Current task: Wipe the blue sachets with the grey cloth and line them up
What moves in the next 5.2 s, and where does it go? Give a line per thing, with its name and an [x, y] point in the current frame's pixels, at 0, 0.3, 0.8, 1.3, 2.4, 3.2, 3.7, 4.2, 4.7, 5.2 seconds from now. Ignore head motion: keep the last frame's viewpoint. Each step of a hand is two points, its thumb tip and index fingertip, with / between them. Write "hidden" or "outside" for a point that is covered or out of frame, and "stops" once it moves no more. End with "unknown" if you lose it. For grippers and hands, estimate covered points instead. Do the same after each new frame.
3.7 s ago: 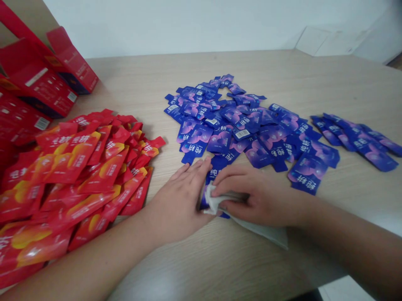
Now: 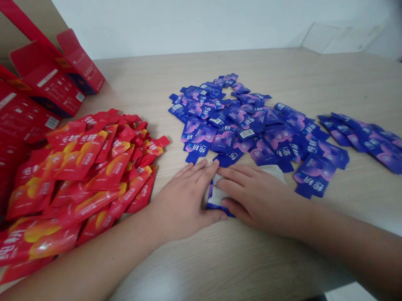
grey cloth: [248, 192] [250, 197] [253, 192] [254, 205] [246, 195] [257, 212] [257, 193] [268, 219] [265, 212] [269, 214]
blue sachet: [219, 187] [219, 187] [222, 191] [225, 191] [226, 195] [225, 183] [228, 189] [228, 187] [230, 190] [229, 191]
left hand: [225, 217]/[218, 164] [227, 218]/[219, 164] [225, 217]/[219, 164] [225, 202]/[223, 179] [222, 193]/[223, 203] [229, 223]/[224, 167] [229, 219]/[221, 163] [226, 224]/[225, 169] [235, 226]/[228, 176] [222, 218]/[224, 167]
right hand: [227, 196]/[219, 187] [225, 195]/[219, 192] [229, 187]/[220, 180] [237, 191]/[227, 177] [232, 196]/[227, 183] [227, 213]/[220, 210] [232, 177]/[226, 173] [241, 220]/[232, 220] [237, 197]/[227, 192] [241, 195]/[229, 189]

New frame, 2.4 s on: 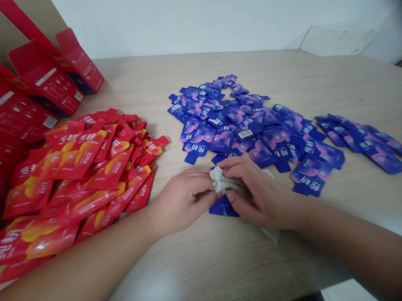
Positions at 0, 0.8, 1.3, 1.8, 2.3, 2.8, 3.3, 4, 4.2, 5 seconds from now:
grey cloth: [244, 194] [254, 211] [254, 193] [265, 218] [262, 211] [266, 213] [261, 202] [257, 215] [259, 201] [259, 210]
blue sachet: [224, 195] [223, 183] [226, 188] [226, 187] [228, 190] [227, 191] [226, 192] [225, 186] stops
left hand: [220, 192]/[221, 202] [227, 223]/[222, 167] [226, 219]/[220, 163] [224, 223]/[223, 169] [233, 225]/[226, 176] [220, 217]/[222, 167] [216, 215]/[220, 168] [216, 213]/[222, 168] stops
right hand: [230, 195]/[224, 182] [225, 213]/[218, 210] [231, 177]/[224, 173] [238, 219]/[230, 220] [235, 197]/[225, 192] [238, 195]/[227, 188] [236, 179]/[227, 173] [230, 198]/[222, 196] [232, 183]/[225, 179] [231, 190]/[224, 188]

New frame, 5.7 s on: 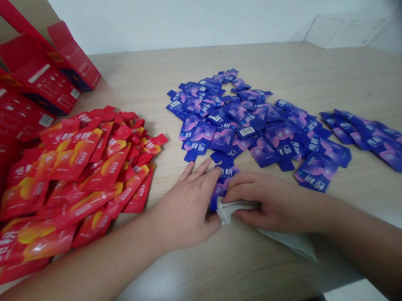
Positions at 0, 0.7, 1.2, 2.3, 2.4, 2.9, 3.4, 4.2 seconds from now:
grey cloth: [267, 226] [271, 227] [263, 201] [260, 205] [261, 196] [265, 224] [260, 212] [268, 224]
left hand: [216, 213]/[223, 172] [214, 212]/[221, 168] [217, 209]/[221, 168] [220, 211]/[222, 169] [221, 210]/[221, 168] [217, 211]/[222, 169] [219, 210]/[215, 159] [218, 210]/[218, 165]
right hand: [239, 213]/[227, 209] [240, 209]/[228, 201] [235, 175]/[228, 171] [233, 180]/[226, 176] [235, 171]/[228, 166] [239, 208]/[227, 205] [233, 193]/[224, 188] [238, 207]/[229, 206]

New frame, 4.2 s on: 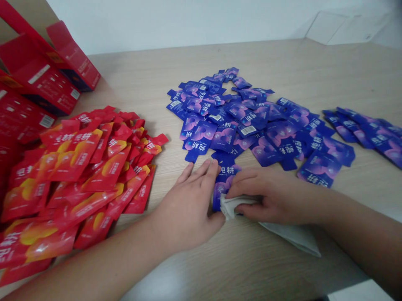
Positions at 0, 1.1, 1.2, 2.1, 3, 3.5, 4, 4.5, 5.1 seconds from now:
grey cloth: [270, 224] [266, 192] [269, 193] [267, 238] [274, 239] [271, 206] [276, 236] [270, 207] [273, 227]
blue sachet: [225, 184] [230, 189] [226, 185] [225, 197] [230, 192] [234, 192] [231, 188] [234, 193] [228, 188]
left hand: [219, 210]/[219, 165] [232, 227]/[236, 199] [234, 229]/[230, 204] [232, 242]/[228, 164] [221, 222]/[226, 172] [224, 221]/[224, 170] [219, 222]/[227, 171] [228, 228]/[226, 169] [223, 219]/[228, 171]
right hand: [240, 208]/[231, 206] [240, 159]/[240, 156] [242, 157]/[241, 155] [236, 209]/[231, 205] [243, 218]/[233, 219] [243, 179]/[235, 172] [244, 222]/[237, 223] [238, 182]/[231, 177] [242, 209]/[231, 206]

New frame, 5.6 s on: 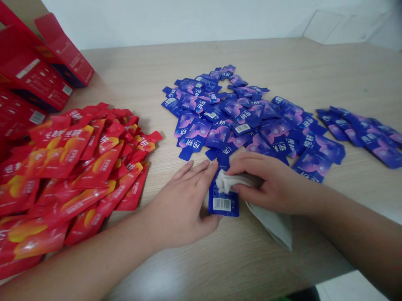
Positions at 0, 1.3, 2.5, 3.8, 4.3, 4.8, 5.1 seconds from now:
grey cloth: [259, 209] [268, 186] stops
blue sachet: [224, 188] [251, 170] [365, 136] hidden hidden hidden hidden
small bunch of blue sachets: [225, 71] [225, 71] [225, 71] hidden [201, 77] [199, 82] [195, 81]
left hand: [215, 216]/[220, 168] [224, 199]/[250, 170] [247, 208]/[252, 176] unknown
right hand: [235, 188]/[226, 179] [261, 190]/[226, 147] [344, 116]/[353, 110] unknown

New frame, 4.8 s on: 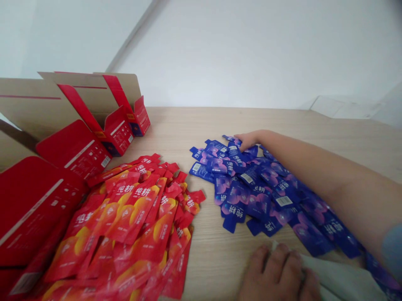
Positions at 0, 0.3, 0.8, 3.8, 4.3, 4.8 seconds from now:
blue sachet: hidden hidden hidden [310, 173] [288, 164] [297, 166]
left hand: [314, 287]/[312, 273] [317, 296]/[313, 273] outside/[313, 273] outside [293, 300]/[322, 288] [290, 297]/[319, 285]
right hand: [235, 146]/[234, 143] [234, 148]/[235, 146] [238, 143]/[238, 137] [310, 186]/[307, 170] [286, 172]/[287, 156] [360, 251]/[350, 209]

